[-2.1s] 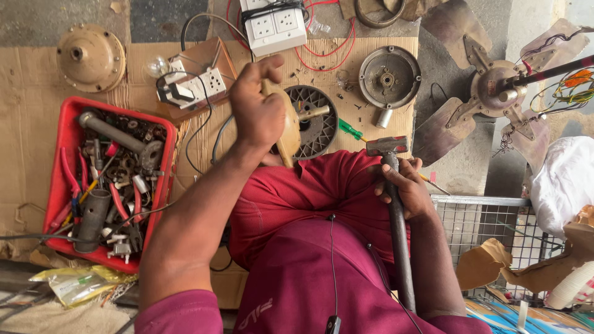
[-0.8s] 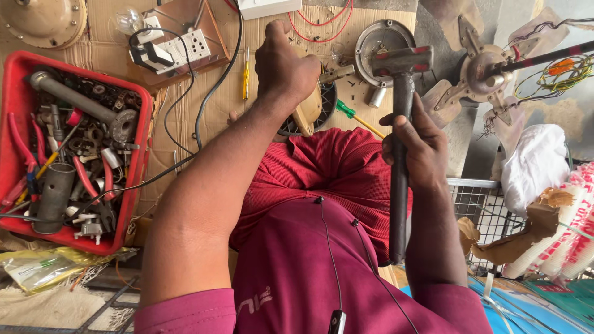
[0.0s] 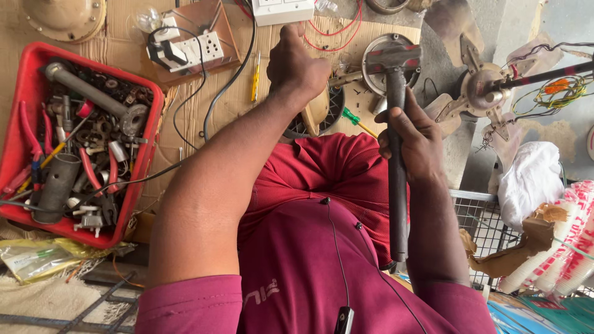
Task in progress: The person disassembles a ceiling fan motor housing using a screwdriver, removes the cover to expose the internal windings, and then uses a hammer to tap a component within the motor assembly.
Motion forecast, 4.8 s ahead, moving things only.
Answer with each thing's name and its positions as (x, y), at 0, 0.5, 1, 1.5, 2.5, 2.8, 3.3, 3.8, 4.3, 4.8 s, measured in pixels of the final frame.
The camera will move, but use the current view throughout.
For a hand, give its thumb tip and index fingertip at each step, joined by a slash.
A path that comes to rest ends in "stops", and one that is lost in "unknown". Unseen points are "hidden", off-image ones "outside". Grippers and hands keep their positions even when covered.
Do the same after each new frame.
hammer with dark metal handle: (396, 144) (394, 144) (392, 156) (393, 160) (391, 151) (414, 142) (395, 157) (382, 173) (364, 141) (365, 139)
tan fan motor housing with copper windings: (316, 102) (316, 102) (318, 103) (309, 101) (312, 103) (312, 102) (313, 102) (321, 69) stops
left hand: (318, 60)/(296, 26) (320, 65)/(295, 29) (319, 64)/(296, 30) (311, 61)/(286, 32) (313, 61)/(287, 37) (313, 64)/(287, 37) (315, 57)/(295, 36) (292, 16)/(285, 25) (289, 22)/(281, 29) (293, 16)/(283, 22)
right hand: (396, 109)/(401, 84) (413, 99)/(413, 93) (397, 118)/(399, 93) (396, 119)/(396, 93) (398, 107)/(401, 83) (432, 95)/(427, 88) (406, 112)/(406, 90) (375, 136)/(370, 133) (347, 111)/(339, 113) (352, 118)/(356, 118)

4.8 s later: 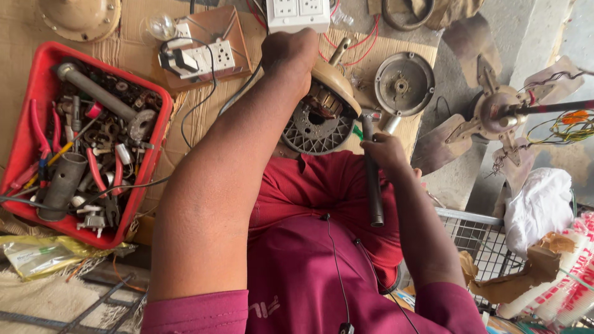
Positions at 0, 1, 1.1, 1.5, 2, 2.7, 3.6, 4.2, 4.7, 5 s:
hammer with dark metal handle: (372, 167) (374, 204) stops
tan fan motor housing with copper windings: (330, 89) (410, 86) (427, 94) (421, 99) (326, 114) (320, 121) (320, 119) (320, 117) (323, 119) (323, 122)
left hand: (307, 40)/(297, 43) (289, 122)/(290, 122) (291, 123)/(292, 115) (286, 114)/(288, 107) (269, 89)/(292, 83) (277, 95)/(294, 96) (278, 94)/(292, 91) (283, 94)/(294, 88) (288, 100)/(295, 87) (290, 100)/(299, 91)
right hand: (361, 141)/(365, 140) (447, 111)/(437, 95) (457, 119)/(451, 97) (460, 119)/(454, 105) (376, 113)/(365, 106) (366, 118)/(350, 116) (370, 119)/(350, 114) (348, 149)/(353, 110) (340, 161)/(356, 106) (343, 166)/(356, 110)

